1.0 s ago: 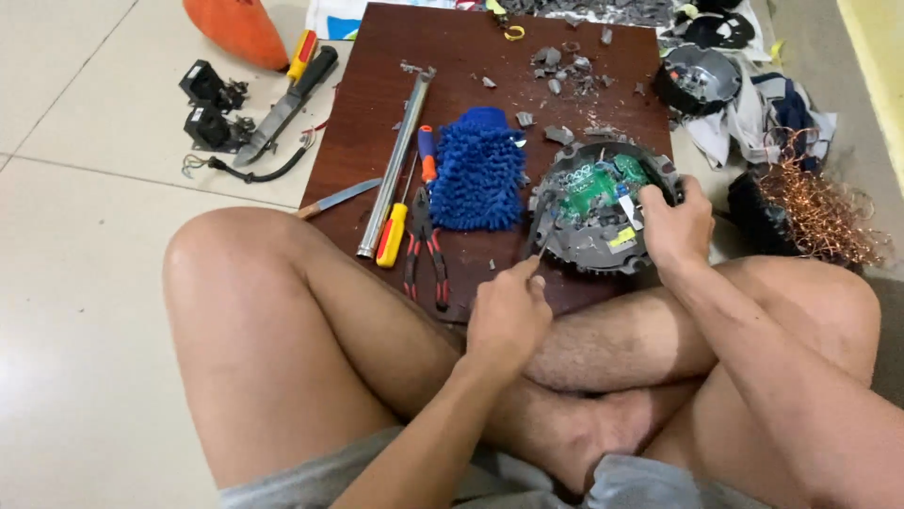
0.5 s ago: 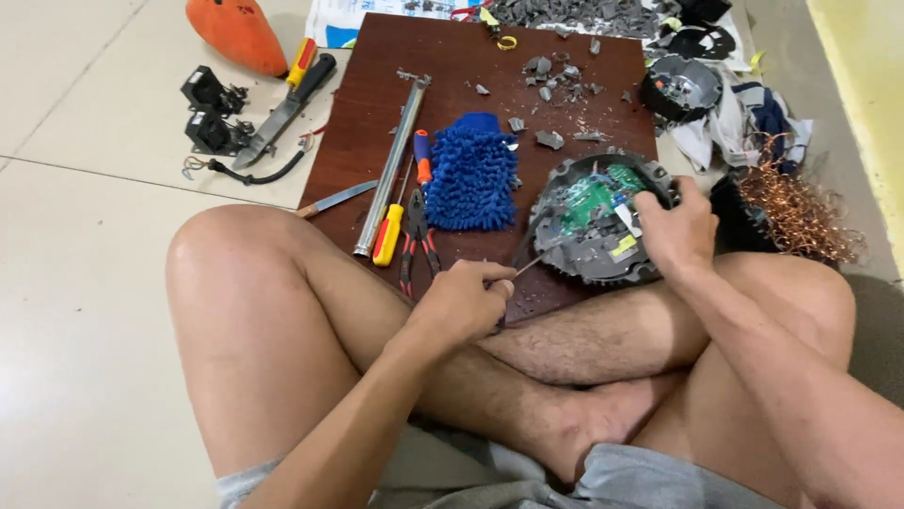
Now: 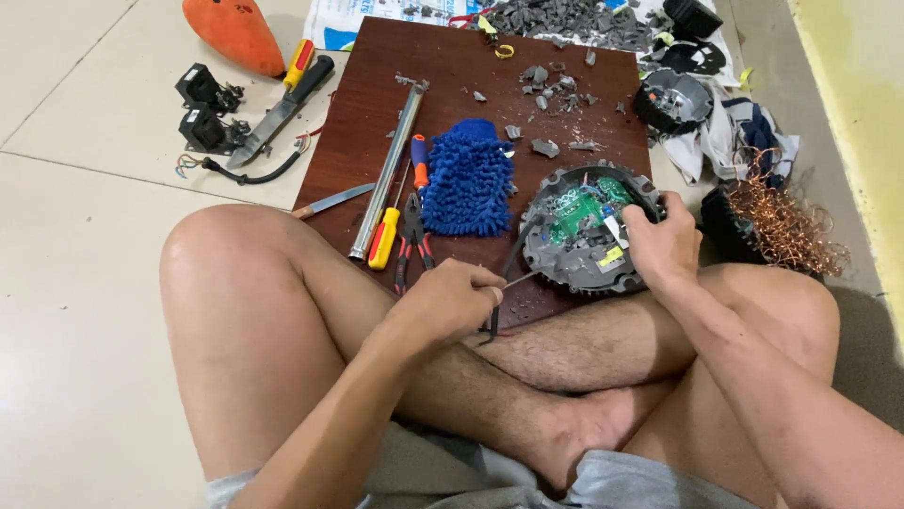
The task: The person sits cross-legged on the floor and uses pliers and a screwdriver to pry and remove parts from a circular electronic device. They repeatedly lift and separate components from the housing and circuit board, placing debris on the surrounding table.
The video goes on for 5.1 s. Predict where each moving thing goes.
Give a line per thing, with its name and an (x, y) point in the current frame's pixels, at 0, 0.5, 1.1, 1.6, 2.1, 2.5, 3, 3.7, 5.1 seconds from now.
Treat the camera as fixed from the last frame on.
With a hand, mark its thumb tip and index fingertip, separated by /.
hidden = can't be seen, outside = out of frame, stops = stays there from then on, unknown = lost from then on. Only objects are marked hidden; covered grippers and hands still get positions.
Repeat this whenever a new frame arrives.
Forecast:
round black motor housing with green circuit board: (590, 229) (596, 233) (565, 229) (582, 231) (579, 240) (581, 236) (579, 235) (584, 241) (579, 231)
thin metal-shaft screwdriver: (510, 284) (518, 272) (527, 259) (513, 289) (510, 300) (507, 308) (528, 300) hidden (534, 291)
left hand: (491, 293)/(507, 287) (532, 299)/(521, 298) (531, 294)/(531, 283) (489, 299)/(512, 293) (528, 298)/(527, 299) (510, 324)/(515, 306) (504, 314)/(524, 304) (529, 288)/(526, 292) (514, 305)/(530, 297)
right hand: (633, 214)/(649, 199) (636, 211)/(644, 196) (611, 214)/(623, 215) (633, 214)/(645, 204) (628, 219)/(640, 213) (623, 218)/(633, 214) (623, 220)/(633, 213) stops

